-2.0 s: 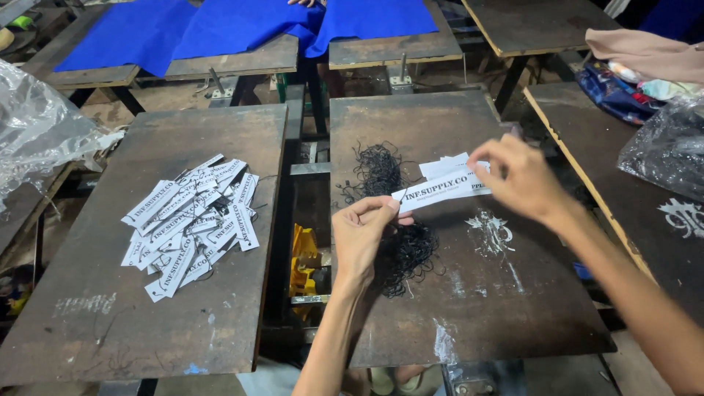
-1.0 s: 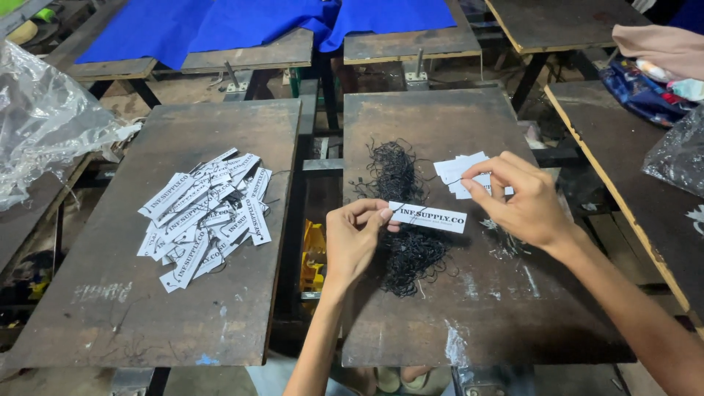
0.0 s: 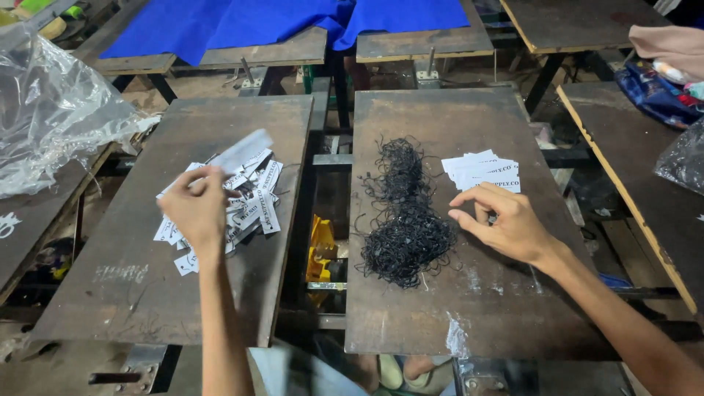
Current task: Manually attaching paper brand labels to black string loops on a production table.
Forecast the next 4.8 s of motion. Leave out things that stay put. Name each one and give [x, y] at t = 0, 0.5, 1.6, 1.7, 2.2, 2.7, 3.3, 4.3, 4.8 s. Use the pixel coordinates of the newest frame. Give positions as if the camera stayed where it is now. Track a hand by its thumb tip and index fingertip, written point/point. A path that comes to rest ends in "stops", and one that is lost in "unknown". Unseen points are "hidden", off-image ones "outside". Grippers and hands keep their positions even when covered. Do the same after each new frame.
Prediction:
white paper brand label: [235, 155] [184, 171] [191, 174] stops
black string loop: [220, 167] [169, 178] hidden hidden hidden hidden hidden hidden hidden
black string loop: hidden hidden [408, 191] [413, 193] [455, 176] [467, 172] [440, 190] [426, 192] [434, 185]
left hand: [219, 172]/[222, 168] [158, 186]/[159, 179] [394, 181]/[400, 178] [401, 182]/[408, 181] [433, 200]/[436, 203] [434, 213]/[438, 210] [426, 205]/[429, 196] [414, 184]/[417, 171] [421, 176]/[418, 165]
right hand: [455, 214]/[452, 206] [472, 204]/[469, 198] [439, 230]/[438, 226] [445, 224]/[444, 222] [475, 164]/[480, 161] [504, 140]/[507, 139] [460, 186]/[466, 180] [468, 213]/[459, 207] [472, 222]/[455, 219]

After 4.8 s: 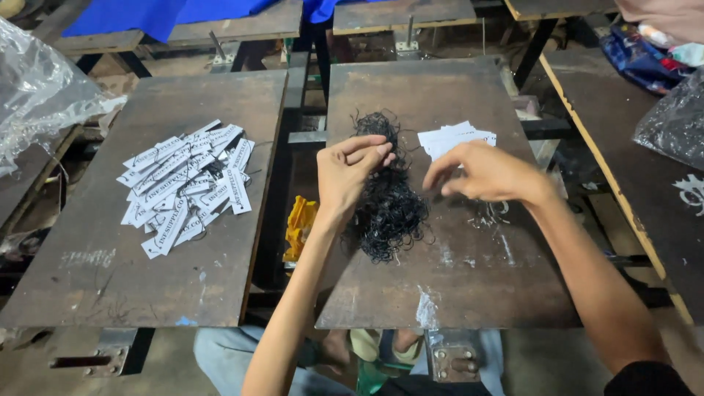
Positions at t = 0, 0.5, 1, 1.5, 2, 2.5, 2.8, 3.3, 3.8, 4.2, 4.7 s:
white paper brand label: [463, 158] [463, 158] [463, 158] [462, 159] [448, 150] [428, 155] [426, 157] [424, 159] [420, 157] [414, 159] [410, 153]
black string loop: [400, 156] [402, 156] [409, 152] [411, 149] [407, 152] [399, 158] [398, 161] [396, 161] [396, 157] [395, 159] [405, 138]
left hand: [386, 147]/[384, 136] [389, 150]/[390, 143] [399, 151]/[401, 143] [400, 152]/[402, 144] [397, 155]/[398, 146] [394, 158]/[400, 147] [395, 162]/[405, 155] [392, 160]/[404, 153] [392, 159]/[398, 149] [391, 163]/[397, 154] [382, 166]/[387, 169]
right hand: [441, 194]/[424, 191] [460, 155]/[451, 155] [458, 166]/[453, 157] [458, 164]/[456, 157] [438, 152]/[435, 149] [416, 150]/[414, 139] [412, 152]/[410, 144] [409, 154]/[408, 147] [406, 157]/[399, 149] [407, 157]/[401, 156] [432, 110]/[436, 109]

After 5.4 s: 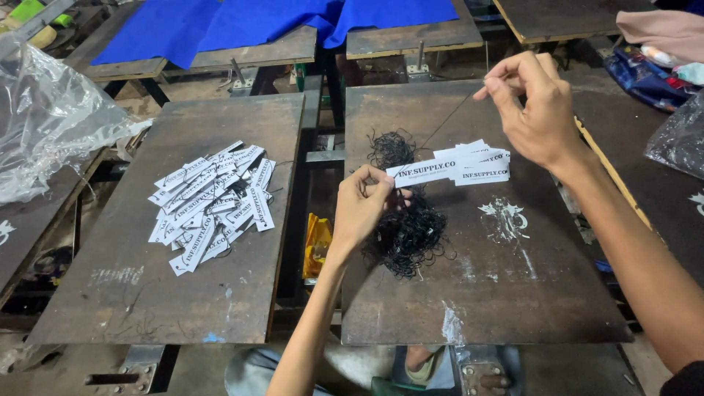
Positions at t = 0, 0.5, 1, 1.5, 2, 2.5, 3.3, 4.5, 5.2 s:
white paper brand label: [422, 172] [418, 168] [404, 162] [405, 171] [406, 185] [389, 169] [247, 155] [188, 178] [188, 178]
black string loop: [437, 132] [439, 136] [393, 169] [399, 176] [412, 183] [381, 176] [228, 168] hidden hidden
left hand: [392, 179]/[394, 183] [388, 180]/[388, 188] [371, 174]/[376, 178] [374, 179]/[379, 183] [371, 186]/[378, 191] [358, 177]/[364, 180] [222, 171]/[225, 172] [237, 179]/[232, 179] [356, 197]/[355, 192]
right hand: [490, 79]/[490, 81] [497, 83]/[500, 84] [460, 173]/[455, 169] [446, 185]/[440, 182] [446, 157]/[445, 157] [425, 192]/[417, 190] [444, 179]/[441, 171] [458, 157]/[460, 161] [461, 157]/[461, 159]

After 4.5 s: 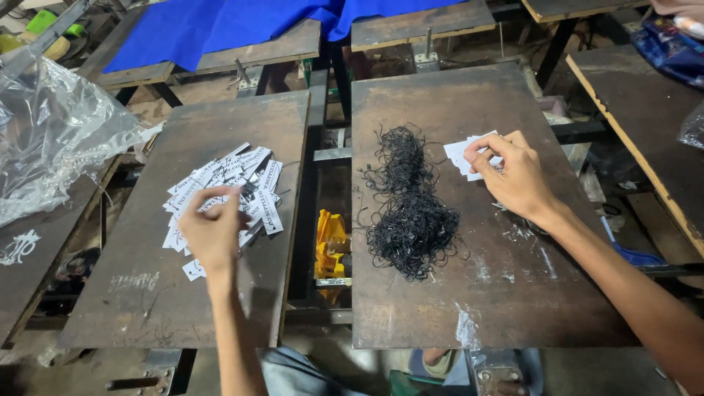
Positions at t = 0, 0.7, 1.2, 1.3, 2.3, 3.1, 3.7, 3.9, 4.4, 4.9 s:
black string loop: hidden hidden [368, 179] [369, 178] [405, 177] [414, 169] [424, 160] [428, 166] [432, 175] [428, 171]
left hand: [239, 187]/[234, 187] [362, 197]/[361, 193] [370, 188]/[369, 185] [369, 188]/[365, 183] [400, 170]/[395, 169] [410, 167]/[410, 165] [415, 161]/[419, 152] [421, 172]/[425, 159] [424, 186]/[431, 179] [418, 177]/[423, 172]
right hand: [467, 153]/[469, 156] [470, 153]/[470, 155] [470, 153]/[471, 155] [472, 152]/[472, 154] [445, 185]/[440, 181] [418, 173]/[417, 160] [432, 164]/[429, 153] [434, 165]/[431, 154] [436, 174]/[436, 161] [437, 170]/[435, 158]

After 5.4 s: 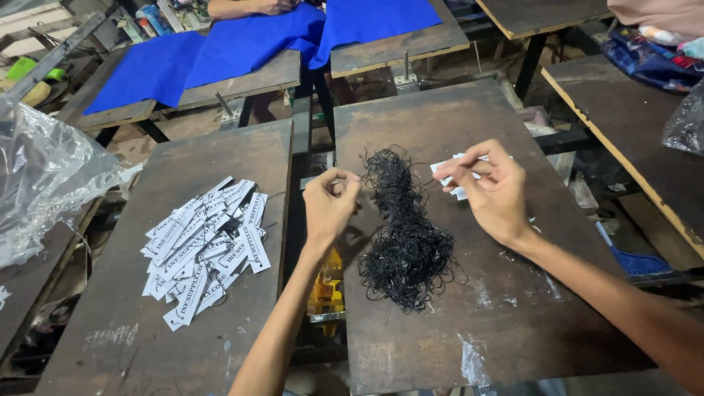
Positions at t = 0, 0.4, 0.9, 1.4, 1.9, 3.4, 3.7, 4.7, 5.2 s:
white paper brand label: [487, 185] [487, 185] [487, 185] [487, 185] [479, 184] [445, 205] [440, 209] stops
black string loop: [368, 181] [372, 184] [405, 213] [370, 191] [379, 188] [403, 201] [406, 207] stops
left hand: [358, 184]/[363, 183] [365, 185]/[366, 186] [407, 201]/[415, 203] [367, 179]/[365, 168] [377, 185]/[375, 176] [395, 202]/[396, 195] [404, 208]/[405, 202] [405, 204]/[418, 202] [410, 206]/[416, 207]
right hand: [450, 166]/[461, 167] [479, 164]/[492, 164] [405, 258]/[402, 265] [409, 239]/[399, 231] [465, 191]/[465, 185] [428, 198]/[421, 187] [424, 206]/[416, 188] [422, 208]/[413, 201] [420, 208]/[410, 208]

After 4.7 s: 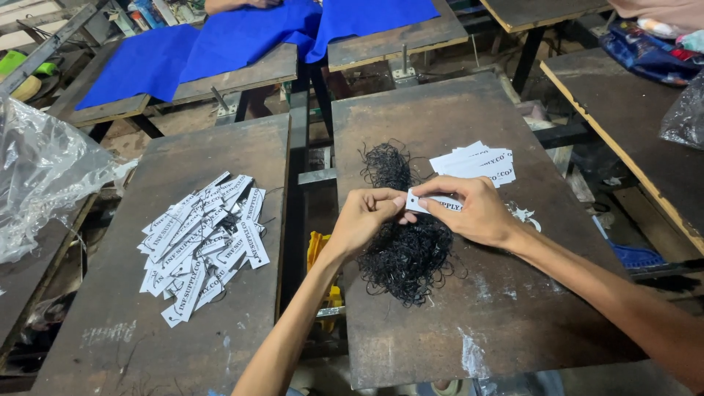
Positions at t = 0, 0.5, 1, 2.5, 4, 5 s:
white paper brand label: [439, 205] [439, 206] [442, 206] [370, 162] [389, 180] [394, 180]
black string loop: [409, 201] [410, 205] [413, 202] [366, 167] [383, 179] [391, 185]
left hand: [405, 199]/[418, 197] [410, 201]/[416, 202] [414, 204]/[421, 201] [339, 167]/[346, 167] [362, 174]/[365, 172] [367, 180]/[369, 178]
right hand: [422, 203]/[413, 195] [420, 203]/[410, 202] [418, 205]/[419, 205] [445, 171]/[444, 170] [439, 182]/[437, 179] [429, 190]/[427, 189]

